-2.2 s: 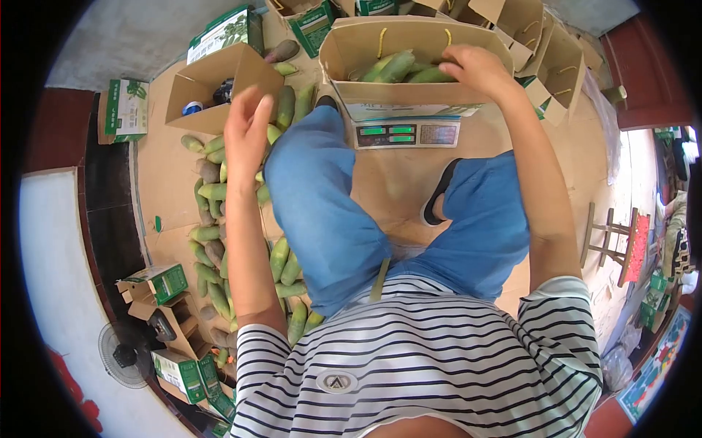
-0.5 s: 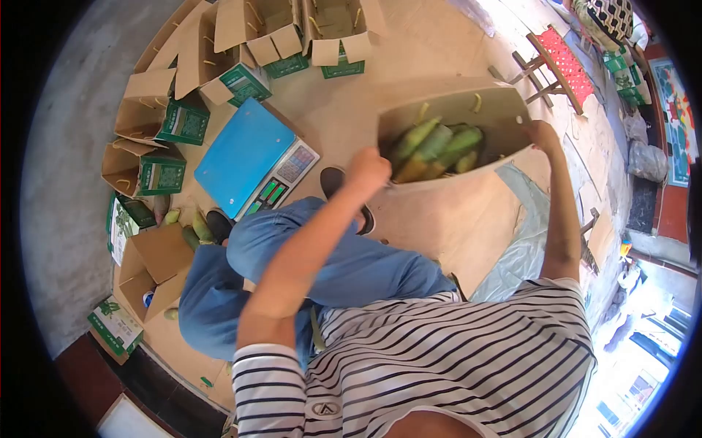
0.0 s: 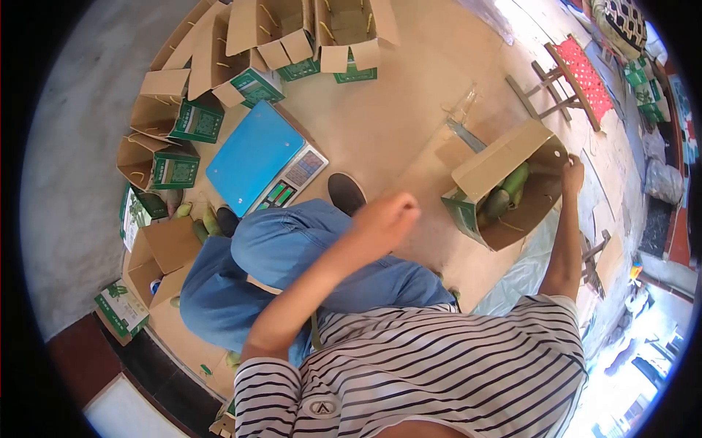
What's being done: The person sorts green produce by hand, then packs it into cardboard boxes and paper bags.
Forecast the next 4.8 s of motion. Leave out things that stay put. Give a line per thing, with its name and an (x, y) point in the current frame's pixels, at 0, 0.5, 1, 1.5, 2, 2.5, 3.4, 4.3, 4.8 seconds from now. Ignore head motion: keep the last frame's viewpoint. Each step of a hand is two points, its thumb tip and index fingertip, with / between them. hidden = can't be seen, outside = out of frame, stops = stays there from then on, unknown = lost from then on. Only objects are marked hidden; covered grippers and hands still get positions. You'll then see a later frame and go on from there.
open carton with yellow rope handles: (351, 33) (343, 22) (365, 44) (392, 117) (376, 107) (224, 153) (219, 166) (220, 171) (211, 178)
left hand: (415, 213)/(412, 209) (201, 270)/(191, 268) (202, 262)/(191, 261) (201, 270)/(190, 269) (197, 278)/(186, 277) (195, 282)/(185, 280) (247, 332)/(247, 331) (358, 365)/(352, 370) (358, 365)/(350, 371)
right hand: (569, 162)/(570, 156) (363, 51)/(357, 40) (365, 109)/(362, 106) (425, 132)/(414, 120) (389, 137)/(389, 125) (235, 187)/(232, 179) (238, 186)/(232, 183) (252, 202)/(202, 197) (225, 212)/(209, 198)

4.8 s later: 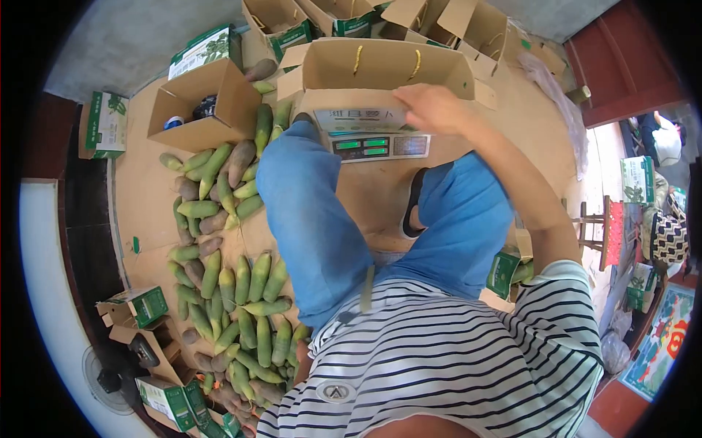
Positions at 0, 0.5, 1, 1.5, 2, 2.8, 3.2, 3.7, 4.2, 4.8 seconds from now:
open carton with yellow rope handles: (384, 83) (387, 84) (396, 84) (388, 77) (391, 77) (383, 82) (373, 89) (358, 86) (362, 84) (355, 89)
green radish: (298, 342) (283, 320) (216, 207) (353, 45) (370, 67) hidden hidden hidden hidden hidden
left hand: (315, 342)/(301, 343) (296, 315)/(281, 309) (216, 227)/(194, 220) (359, 43)/(334, 26) (378, 79)/(365, 56) (254, 204)/(250, 204) (306, 326)/(296, 322) (291, 351)/(281, 351) (274, 358)/(258, 360) (275, 354)/(257, 359)
right hand: (410, 117)/(400, 94) (404, 78)/(409, 66) (416, 122)/(411, 92) (416, 111)/(411, 94) (409, 132)/(408, 88) (407, 110)/(407, 77) (405, 103)/(401, 95) (400, 105)/(393, 96) (400, 106)/(392, 95) (385, 110)/(388, 86)

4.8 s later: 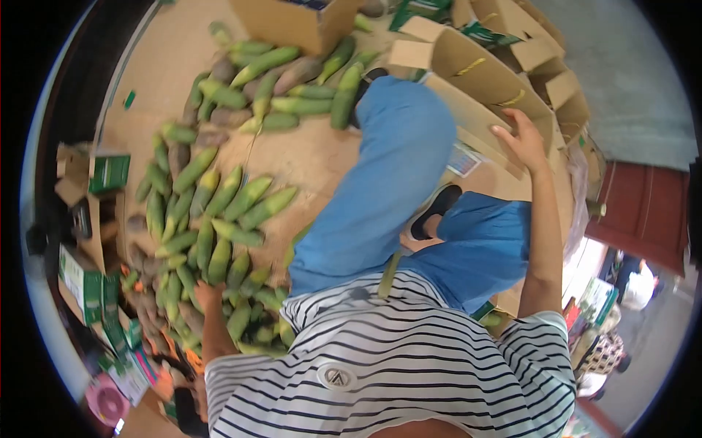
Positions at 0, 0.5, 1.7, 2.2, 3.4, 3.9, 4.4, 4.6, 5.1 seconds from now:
open carton with yellow rope handles: (483, 93) (492, 102) (498, 105) (494, 100) (494, 101) (494, 102) (493, 103) (484, 104) (480, 98)
green radish with a long thin root: hidden hidden hidden (259, 272) (267, 262) (390, 12) (478, 102) stops
left hand: (222, 286)/(200, 283) (243, 258)/(243, 265) (319, 136)/(304, 130) (267, 285)/(246, 273) (280, 273)/(261, 267) (453, 62)/(428, 9) (323, 126)/(311, 116) (283, 230)/(269, 222) (258, 250)/(247, 243)
right hand: (497, 129)/(508, 112) (499, 137)/(507, 127) (497, 143)/(504, 134) (499, 141)/(508, 133) (498, 141)/(507, 134) (497, 138)/(506, 127) (497, 142)/(505, 127) (496, 139)/(504, 123) (491, 134)/(500, 120)

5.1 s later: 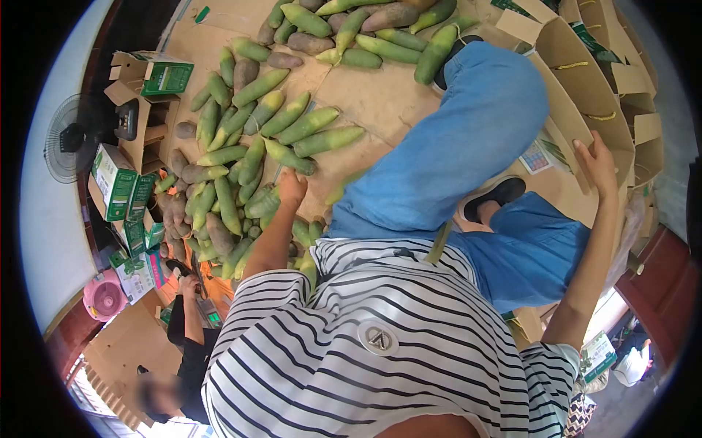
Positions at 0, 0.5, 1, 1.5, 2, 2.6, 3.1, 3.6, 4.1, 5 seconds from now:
open carton with yellow rope handles: (576, 101) (575, 95) (581, 94) (590, 108) (595, 114) (589, 105) (586, 105) (599, 118) (588, 96) (595, 102)
green radish with a pale tip: (329, 140) (337, 143) (347, 157) (382, 39) (585, 87) (549, 66) stops
left hand: (304, 181)/(295, 171) (323, 145)/(321, 135) (348, 176)/(331, 163) (432, 59)/(414, 37) (616, 100)/(606, 62) (574, 122)/(571, 98) (569, 114)/(565, 91) (647, 161)/(650, 132) (592, 95)/(594, 84) (599, 108)/(594, 92)
right hand: (578, 141)/(588, 131) (576, 141)/(586, 132) (580, 141)/(589, 135) (584, 146)/(592, 140) (584, 148)/(593, 148) (585, 146)/(592, 146) (585, 144)/(592, 142) (582, 144)/(589, 139) (607, 114)/(608, 118) outside

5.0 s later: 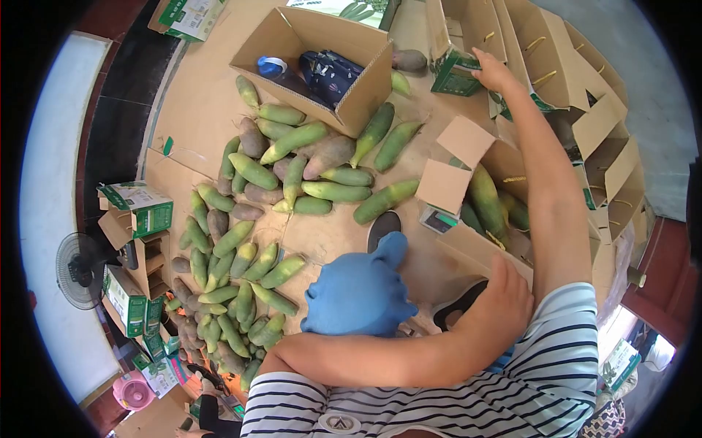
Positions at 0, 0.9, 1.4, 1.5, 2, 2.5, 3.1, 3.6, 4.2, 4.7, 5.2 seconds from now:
empty green-and-white carton with rope handles: (463, 46) (499, 1) (630, 110) (643, 122) (693, 221) hidden (660, 224) (674, 241) hidden hidden hidden
left hand: (512, 308)/(513, 283) (555, 249)/(571, 196) (508, 202)/(484, 49) (514, 206)/(488, 41) (560, 221)/(497, 42) (579, 310)/(591, 170) (605, 216)/(570, 121) (617, 305)/(565, 267) (610, 346)/(584, 326) (566, 111)/(505, 76) (629, 259)/(577, 91)

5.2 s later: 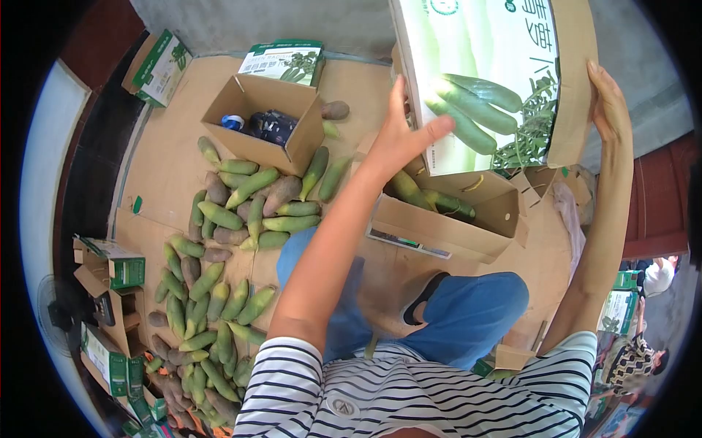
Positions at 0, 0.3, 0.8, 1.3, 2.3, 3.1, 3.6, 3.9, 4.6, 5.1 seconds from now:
open carton with yellow rope handles: (448, 208) (448, 208) (448, 208) (448, 208) (448, 208) (448, 208) (448, 208) (412, 191) (433, 196) (437, 188)
empty green-and-white carton with rope handles: (494, 82) (508, 87) (502, 102) (443, 61) (361, 60) (331, 71) hidden hidden hidden hidden
left hand: (444, 120)/(404, 78) (466, 143)/(421, 96) (445, 117)/(456, 125) (397, 90)/(347, 72) (461, 190)/(446, 140) (461, 190)/(448, 143) (473, 192)/(458, 153) (493, 212)/(484, 191) (285, 369)/(272, 363) (259, 408)/(252, 403)
right hand: (591, 64)/(579, 62) (608, 90)/(593, 83) (601, 115)/(597, 103) (539, 84)/(533, 70) (402, 43)/(409, 41) (371, 86)/(374, 85) (404, 125)/(397, 119) (436, 231)/(441, 218) (449, 224)/(450, 208) (465, 223)/(460, 205)

